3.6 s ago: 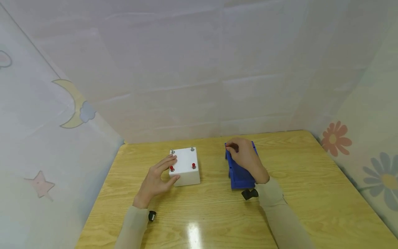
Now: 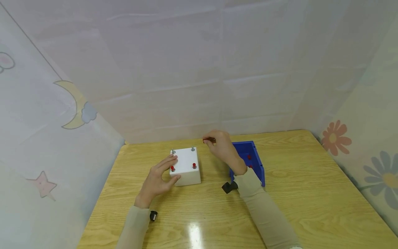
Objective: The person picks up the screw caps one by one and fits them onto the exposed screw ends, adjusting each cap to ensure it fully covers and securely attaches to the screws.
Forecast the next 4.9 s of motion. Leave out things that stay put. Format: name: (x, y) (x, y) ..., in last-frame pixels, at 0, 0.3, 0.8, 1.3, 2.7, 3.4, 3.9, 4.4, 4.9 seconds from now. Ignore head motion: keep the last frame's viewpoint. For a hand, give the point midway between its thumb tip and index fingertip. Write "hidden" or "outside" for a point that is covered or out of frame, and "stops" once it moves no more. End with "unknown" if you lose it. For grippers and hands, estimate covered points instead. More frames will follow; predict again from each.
small red screw cap: (204, 141) (204, 141) (202, 140) (200, 140) (196, 142) (194, 143) stops
right hand: (207, 141) (207, 141) (205, 140) (203, 140) (200, 141) (198, 143) stops

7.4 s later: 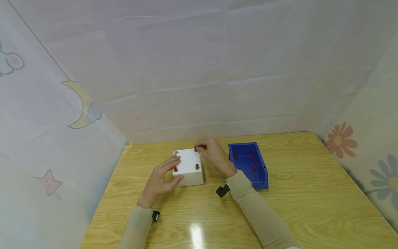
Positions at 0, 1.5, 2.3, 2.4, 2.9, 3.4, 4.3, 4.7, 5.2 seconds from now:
right hand: (200, 148) (200, 148) (200, 149) (200, 149) (202, 149) (206, 152) (217, 152) (220, 151) (223, 151)

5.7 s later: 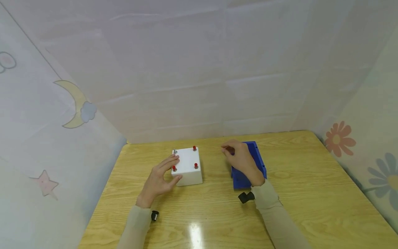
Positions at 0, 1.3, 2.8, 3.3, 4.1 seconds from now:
right hand: (225, 149) (239, 148) (243, 156) (244, 159) (244, 162)

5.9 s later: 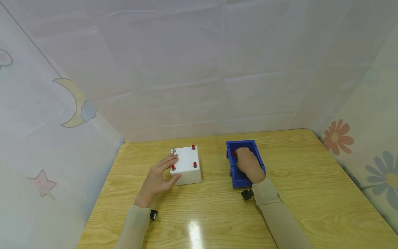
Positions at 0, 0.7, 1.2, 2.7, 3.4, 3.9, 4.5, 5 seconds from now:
small red screw cap: hidden (237, 155) (234, 153) (226, 146) (218, 143) (213, 140) (207, 139) (202, 137)
right hand: (242, 160) (239, 155) (237, 152) (230, 150) (221, 143) (216, 141) (210, 139) (206, 138)

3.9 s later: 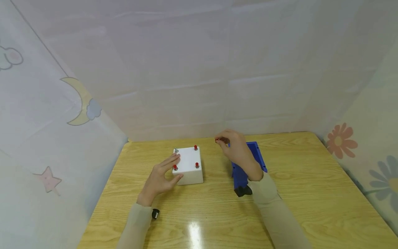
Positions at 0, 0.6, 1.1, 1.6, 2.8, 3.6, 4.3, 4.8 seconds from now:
small red screw cap: (216, 141) (210, 139) (205, 138) (202, 137) (196, 136) (192, 136) (189, 136) (187, 136)
right hand: (220, 141) (213, 140) (209, 139) (206, 137) (200, 136) (196, 136) (192, 136) (190, 136)

